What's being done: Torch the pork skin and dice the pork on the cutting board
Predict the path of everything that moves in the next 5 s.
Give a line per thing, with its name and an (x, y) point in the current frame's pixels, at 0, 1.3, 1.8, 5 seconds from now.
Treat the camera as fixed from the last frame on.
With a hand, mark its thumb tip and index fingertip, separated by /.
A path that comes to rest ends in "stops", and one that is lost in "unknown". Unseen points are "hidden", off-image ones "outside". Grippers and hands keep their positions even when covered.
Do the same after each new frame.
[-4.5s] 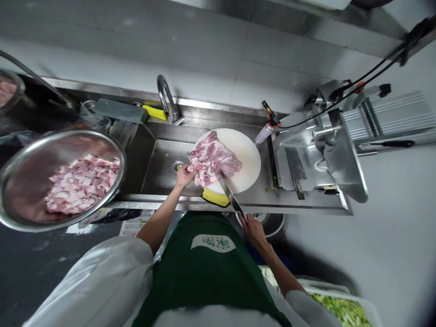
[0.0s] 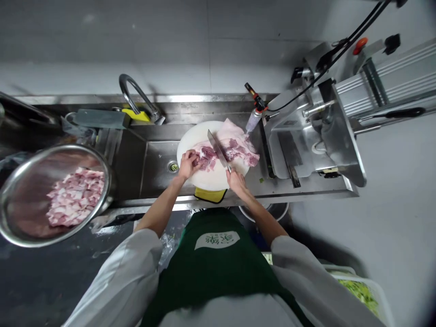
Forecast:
steel cleaver: (218, 150) (211, 143) (207, 145) (232, 152)
lean pork chunk: hidden hidden (201, 166) (166, 188)
left hand: (200, 166)/(198, 163) (208, 162)/(208, 153) (202, 164)/(202, 157) unknown
right hand: (228, 172)/(231, 173) (220, 165)/(224, 166) (216, 160)/(220, 161) (229, 177)/(231, 169)

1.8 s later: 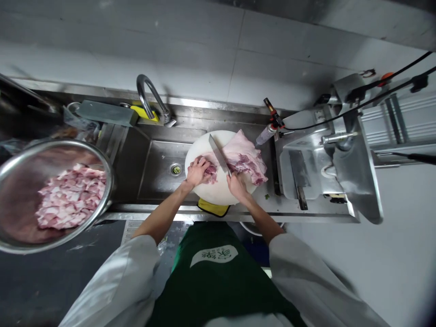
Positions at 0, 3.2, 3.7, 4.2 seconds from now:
steel cleaver: (219, 155) (243, 166) (157, 172) (261, 180)
large skin-on pork slab: (244, 158) hidden hidden (174, 185)
lean pork chunk: (206, 172) (167, 191) stops
right hand: (226, 173)/(230, 173) (238, 192)/(240, 183) (170, 194)/(173, 189) (256, 199)/(255, 196)

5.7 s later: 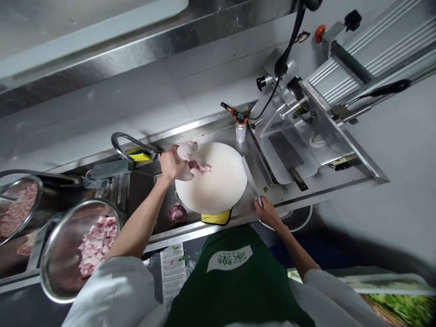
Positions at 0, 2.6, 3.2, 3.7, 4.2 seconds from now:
steel cleaver: (251, 180) (236, 168) stops
large skin-on pork slab: (189, 160) (190, 167) (211, 186) (210, 189) (205, 176)
left hand: (185, 159)/(181, 150) (198, 178)/(190, 159) (201, 175)/(185, 169) (201, 176)/(199, 171) (196, 182)/(184, 177)
right hand: (256, 203)/(254, 201) (245, 182)/(244, 182) stops

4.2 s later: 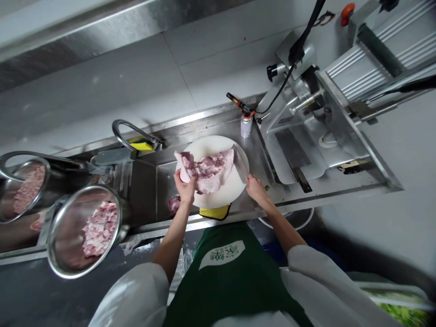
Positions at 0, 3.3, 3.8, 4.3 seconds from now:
large skin-on pork slab: (206, 171) (163, 209) stops
lean pork chunk: (174, 205) (168, 201) (205, 184) (216, 182)
left hand: (196, 176)/(184, 170) (172, 198)/(172, 196) (210, 198)/(217, 182) (215, 184)/(211, 177)

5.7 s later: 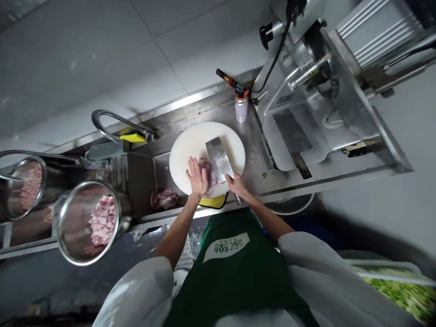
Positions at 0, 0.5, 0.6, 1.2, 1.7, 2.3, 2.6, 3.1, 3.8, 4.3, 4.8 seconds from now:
steel cleaver: (220, 161) (227, 179) (218, 170) (204, 163) (210, 176) (200, 178) (196, 174) (191, 170) (185, 170) (175, 141) hidden
lean pork chunk: (206, 174) (196, 177) (194, 176) (186, 177) (183, 179) (179, 179) (175, 178) (166, 180) (157, 190) stops
left hand: (202, 170)/(194, 159) (209, 171)/(202, 158) (209, 171)/(203, 159) (206, 172)/(199, 160) (202, 175)/(195, 164) (201, 180)/(202, 180) (202, 180)/(204, 180) (196, 179)/(198, 180) (191, 189)/(184, 189) (192, 190)/(193, 193) (186, 198)/(188, 203)
right hand: (226, 175)/(227, 178) (233, 191)/(234, 193) (226, 185)/(227, 186) (214, 179)/(216, 178) (220, 189)/(222, 190) (213, 192)/(216, 191) (211, 189)/(213, 188) (204, 182)/(206, 179) (199, 181)/(203, 178) (196, 180)/(202, 172) unknown

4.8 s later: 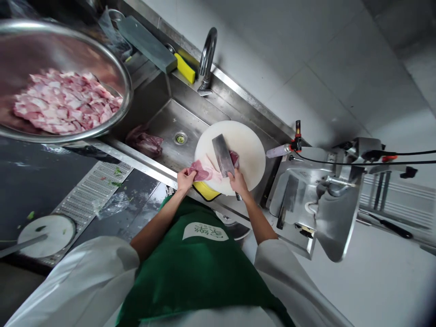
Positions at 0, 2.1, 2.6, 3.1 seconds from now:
lean pork chunk: (233, 160) (236, 179) (240, 184) (234, 170)
small pork slice: (200, 171) (237, 131) stops
left hand: (196, 171)/(192, 175) (233, 176)/(233, 166) (241, 180)/(237, 172) (229, 170)/(222, 165)

